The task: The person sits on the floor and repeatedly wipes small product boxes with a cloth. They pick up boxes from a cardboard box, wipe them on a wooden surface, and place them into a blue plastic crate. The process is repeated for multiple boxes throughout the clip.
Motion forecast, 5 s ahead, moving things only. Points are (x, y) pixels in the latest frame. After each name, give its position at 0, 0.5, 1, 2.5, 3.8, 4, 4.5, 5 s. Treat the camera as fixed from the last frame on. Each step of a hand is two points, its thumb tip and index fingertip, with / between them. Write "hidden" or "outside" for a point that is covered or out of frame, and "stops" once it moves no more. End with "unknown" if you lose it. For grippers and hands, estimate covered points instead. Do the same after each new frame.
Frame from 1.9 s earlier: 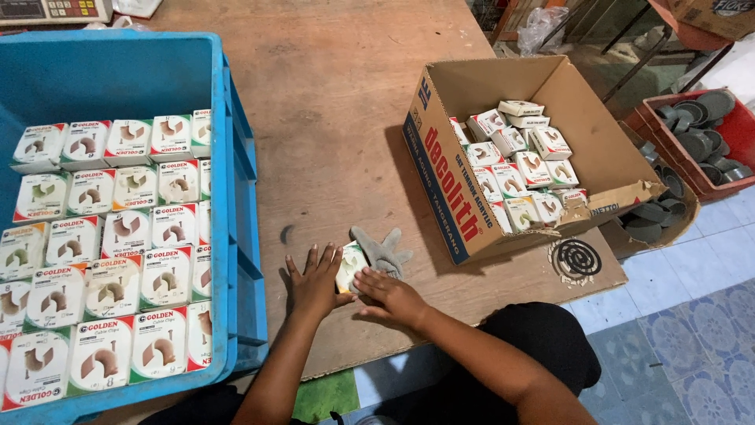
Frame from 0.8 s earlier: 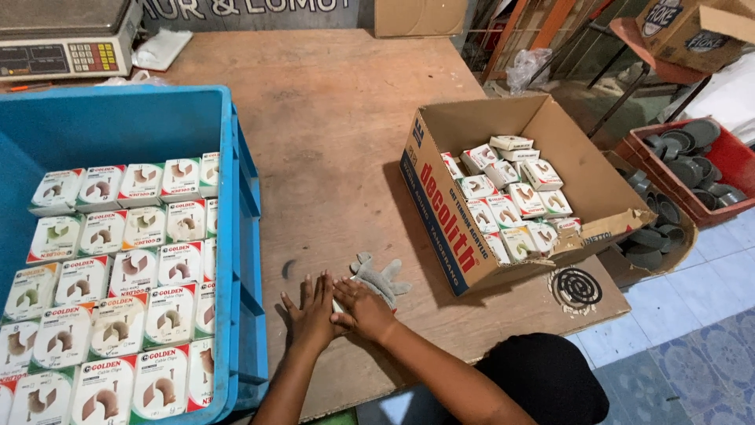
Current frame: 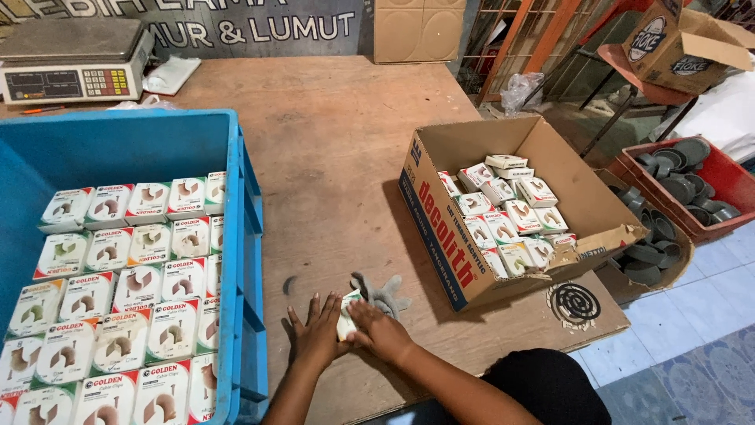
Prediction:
right hand: (348, 335)/(348, 306) (351, 338)/(352, 306) (353, 355)/(353, 319) (351, 352)/(350, 319) (355, 355)/(336, 297) stops

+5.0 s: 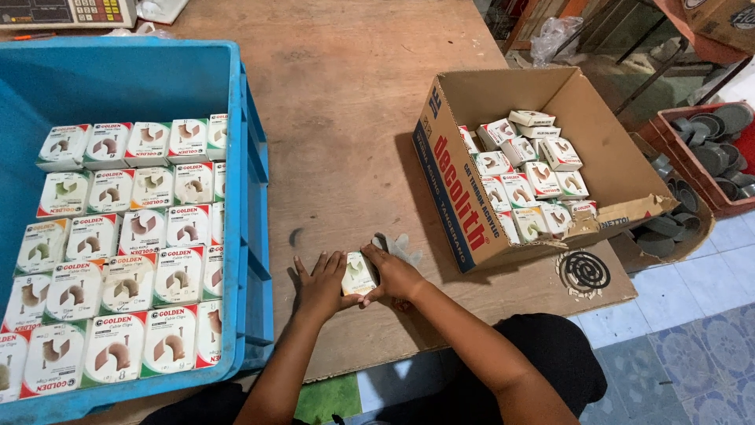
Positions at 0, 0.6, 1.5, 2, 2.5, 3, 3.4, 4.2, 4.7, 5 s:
white cable clip box with yellow and green corners: (357, 275) (359, 279) (357, 287) (359, 286) (339, 269) (115, 267) (28, 261) (55, 295) (57, 294) (25, 303)
left hand: (361, 298)/(344, 253) (353, 306)/(346, 257) (350, 313)/(344, 268) (353, 316)/(347, 265) (330, 318)/(322, 240) (124, 326)/(99, 220) (36, 304)/(14, 223) (56, 288)/(52, 268) (59, 281)/(50, 266) (21, 280)/outside
right hand: (363, 306)/(361, 248) (365, 307)/(359, 255) (368, 315)/(354, 265) (374, 314)/(361, 266) (365, 311)/(345, 242) (156, 309)/(126, 232) (53, 295)/(25, 234) (25, 316)/(23, 265) (39, 307)/(33, 270) outside

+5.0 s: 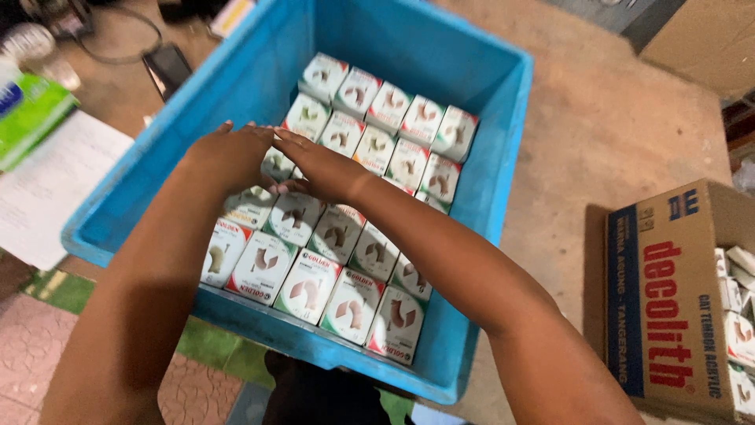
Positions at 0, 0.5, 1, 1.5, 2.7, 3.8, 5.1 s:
white cable clip box with red and green corners: hidden hidden hidden (673, 304) (673, 304) (680, 295) (749, 370)
left hand: (272, 187)/(272, 137) (449, 284)/(447, 166) (563, 398)/(579, 330) (498, 399)/(506, 338) (654, 282)/(656, 246) (660, 298)/(655, 268) (714, 394)/(740, 324)
right hand: (274, 190)/(265, 142) (467, 299)/(460, 190) (568, 396)/(571, 337) (517, 412)/(520, 351) (676, 307)/(688, 260) (685, 323)/(684, 272) (739, 413)/outside

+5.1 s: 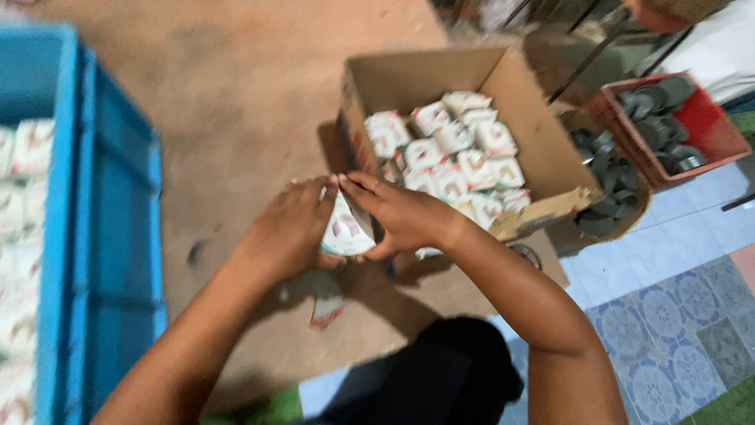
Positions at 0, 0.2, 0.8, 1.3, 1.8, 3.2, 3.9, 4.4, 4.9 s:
white cable clip box with red and green corners: (344, 226) (286, 264) (251, 309) (245, 305) (246, 305) (245, 305) (242, 306) (246, 305) (235, 310)
grey work glove: (319, 292) (319, 292) (319, 292) (306, 270) (268, 291) stops
left hand: (343, 259)/(334, 188) (281, 301)/(274, 227) (246, 339)/(238, 287) (247, 338)/(230, 285) (248, 337)/(232, 285) (251, 335)/(227, 287) (245, 344)/(227, 286) (244, 334)/(229, 284) (235, 333)/(216, 277)
right hand: (362, 263)/(339, 178) (308, 298)/(281, 220) (268, 335)/(245, 284) (293, 293)/(288, 289) (255, 369)/(249, 316) (263, 356)/(253, 322) (248, 361)/(236, 333) (243, 359)/(240, 312) (226, 336)/(232, 286)

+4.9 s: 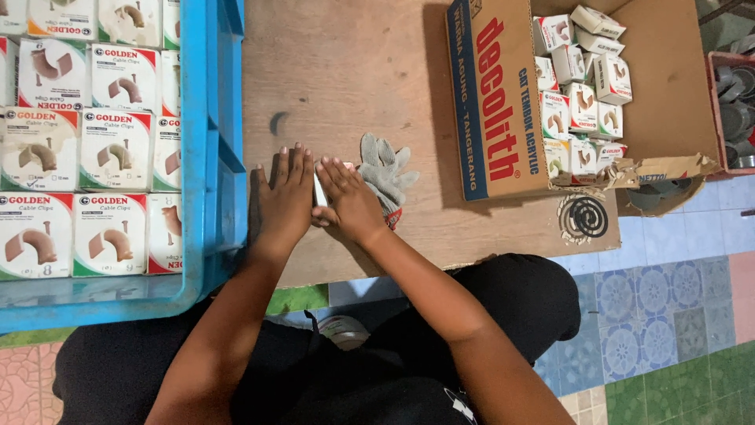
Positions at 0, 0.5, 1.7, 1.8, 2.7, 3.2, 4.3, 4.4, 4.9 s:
left hand: (317, 214)/(308, 152) (319, 218)/(313, 158) (331, 220)/(319, 166) (330, 219)/(320, 167) (321, 217)/(319, 162) (322, 222)/(315, 154) (326, 220)/(322, 164) stops
right hand: (310, 215)/(318, 166) (308, 211)/(319, 163) (334, 234)/(338, 187) (341, 248)/(338, 208) (320, 226)/(319, 188) (309, 206)/(316, 165) (328, 213)/(340, 172) (327, 203)/(340, 165) (334, 222)/(335, 179)

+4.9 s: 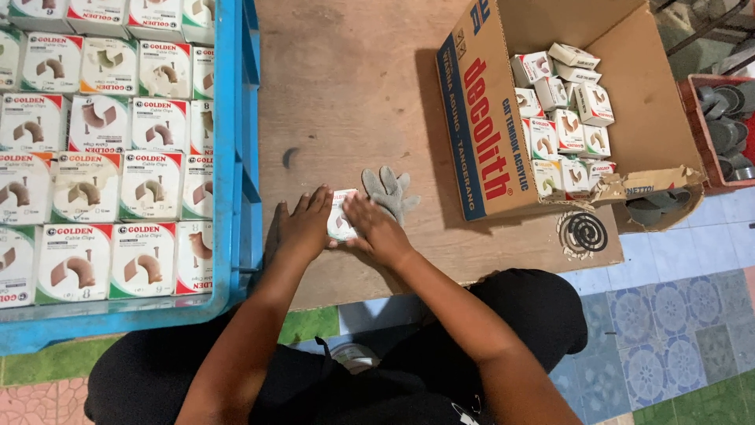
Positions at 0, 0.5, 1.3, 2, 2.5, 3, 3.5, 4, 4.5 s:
right hand: (342, 244)/(342, 204) (354, 272)/(344, 238) (336, 265)/(329, 229) (321, 237)/(329, 199) (338, 255)/(345, 210) (354, 261)/(346, 230) (357, 255)/(348, 234) (332, 249)/(334, 213) (326, 258)/(327, 212)

